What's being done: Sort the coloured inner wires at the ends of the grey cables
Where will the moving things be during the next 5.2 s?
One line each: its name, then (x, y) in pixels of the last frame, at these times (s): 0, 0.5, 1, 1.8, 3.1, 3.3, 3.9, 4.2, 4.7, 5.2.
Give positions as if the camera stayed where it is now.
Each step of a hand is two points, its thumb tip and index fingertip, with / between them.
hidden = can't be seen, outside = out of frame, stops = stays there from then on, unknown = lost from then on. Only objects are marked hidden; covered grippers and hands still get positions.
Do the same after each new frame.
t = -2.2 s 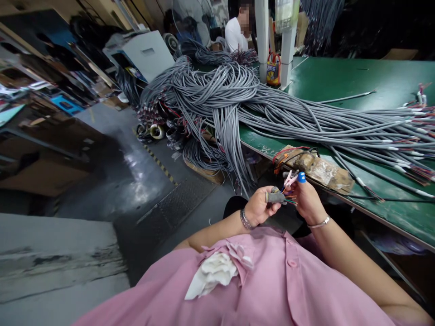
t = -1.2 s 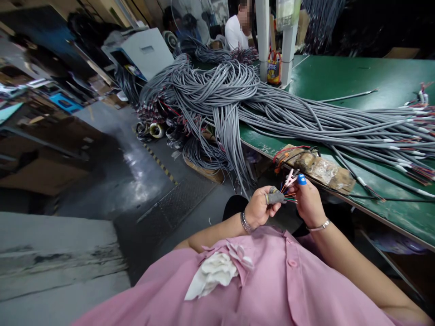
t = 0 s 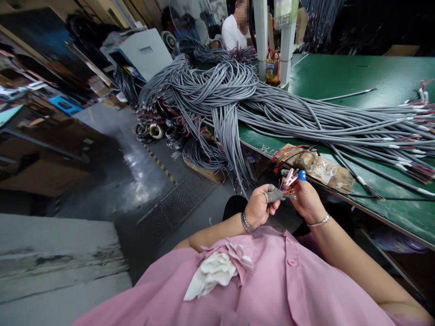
grey cable with coloured inner wires: (282, 191) (283, 191) (279, 191) (281, 191) (279, 203) (277, 200) (278, 188) (280, 189) (278, 193) (278, 189)
left hand: (281, 193)/(277, 197) (281, 194)/(278, 197) (277, 194)/(272, 198) (280, 193)/(276, 199) (286, 209)/(284, 215) (283, 207)/(281, 213) (281, 192)/(279, 196) (282, 193)/(280, 198) (281, 197)/(280, 203) (281, 192)/(280, 198)
right hand: (301, 172)/(288, 178) (302, 169)/(288, 174) (298, 172)/(288, 177) (305, 170)/(289, 175) (283, 200)/(283, 203) (286, 195)/(286, 199) (301, 172)/(288, 180) (301, 170)/(290, 179) (306, 172)/(289, 180) (300, 173)/(288, 179)

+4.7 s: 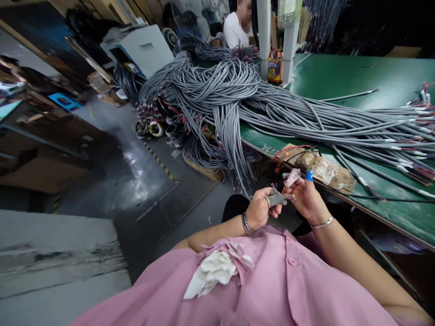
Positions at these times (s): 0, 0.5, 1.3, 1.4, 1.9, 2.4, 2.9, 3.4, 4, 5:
left hand: (282, 197)/(281, 202) (282, 191)/(281, 198) (277, 197)/(276, 203) (278, 197)/(276, 205) (280, 193)/(278, 200) (283, 192)/(281, 198) (283, 200)/(280, 205) (282, 198)/(281, 208) (287, 203)/(286, 213) (280, 194)/(281, 203)
right hand: (307, 172)/(291, 180) (301, 173)/(289, 179) (303, 178)/(289, 184) (295, 187)/(286, 189) (305, 175)/(289, 181) (301, 173)/(290, 179) (288, 193)/(284, 194) (286, 199)/(283, 195) (283, 196)/(285, 200) (309, 181)/(294, 188)

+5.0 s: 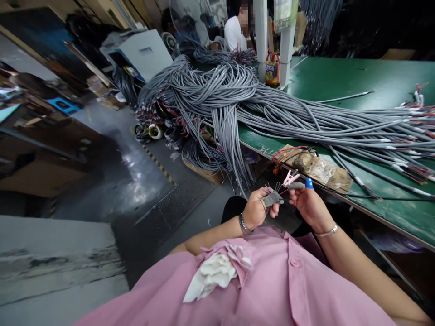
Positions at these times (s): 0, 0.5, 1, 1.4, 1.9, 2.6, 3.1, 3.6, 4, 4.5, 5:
grey cable with coloured inner wires: (274, 190) (278, 190) (278, 192) (277, 191) (277, 190) (276, 191) (277, 189) (273, 190) (273, 186) (273, 189) (277, 202)
left hand: (278, 194)/(279, 204) (285, 194)/(285, 202) (285, 196)/(284, 206) (283, 195)/(283, 204) (283, 193)/(282, 201) (281, 195)/(281, 204) (281, 192)/(281, 200) (277, 194)/(277, 202) (277, 190)/(277, 197) (277, 193)/(277, 200) (289, 209)/(284, 214)
right hand: (307, 181)/(292, 189) (301, 171)/(284, 179) (307, 172)/(287, 179) (300, 175)/(289, 179) (301, 171)/(288, 176) (299, 174)/(289, 176) (299, 172)/(288, 177) (303, 171)/(288, 175) (297, 174)/(289, 176) (303, 174)/(290, 180) (282, 199)/(282, 202)

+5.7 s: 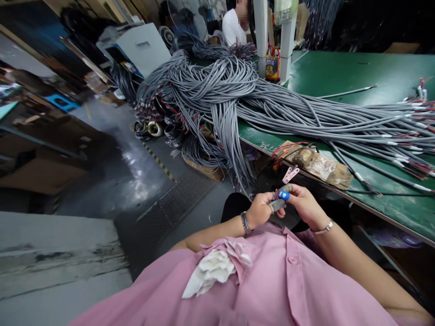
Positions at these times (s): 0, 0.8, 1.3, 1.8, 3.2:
grey cable with coloured inner wires: (276, 196) (274, 185) (276, 186) (272, 183) (271, 184)
left hand: (287, 201)/(285, 209) (283, 190)/(284, 195) (284, 191)/(284, 197) (280, 187)/(280, 193) (279, 186)/(279, 192)
right hand: (282, 193)/(282, 196) (304, 168)/(290, 175) (301, 168)/(291, 173) (300, 169)/(290, 174) (298, 170)/(288, 177)

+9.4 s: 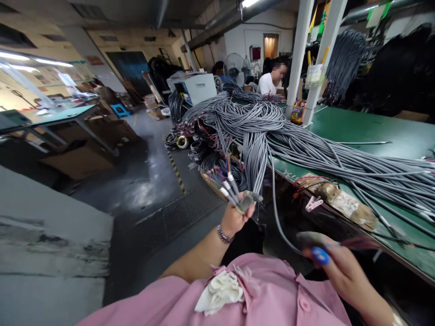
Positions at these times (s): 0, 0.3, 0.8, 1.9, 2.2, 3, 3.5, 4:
bunch of grey cables with white sleeves: (234, 197) (275, 207) (281, 214) (289, 217) (287, 212) (283, 205) (289, 203) (290, 203)
left hand: (251, 199)/(261, 200) (294, 215)/(297, 209) (297, 223)/(298, 224) (301, 231)/(294, 237) (301, 220)/(294, 231) (301, 220)/(294, 225) (306, 216)/(299, 223) (305, 218)/(299, 223)

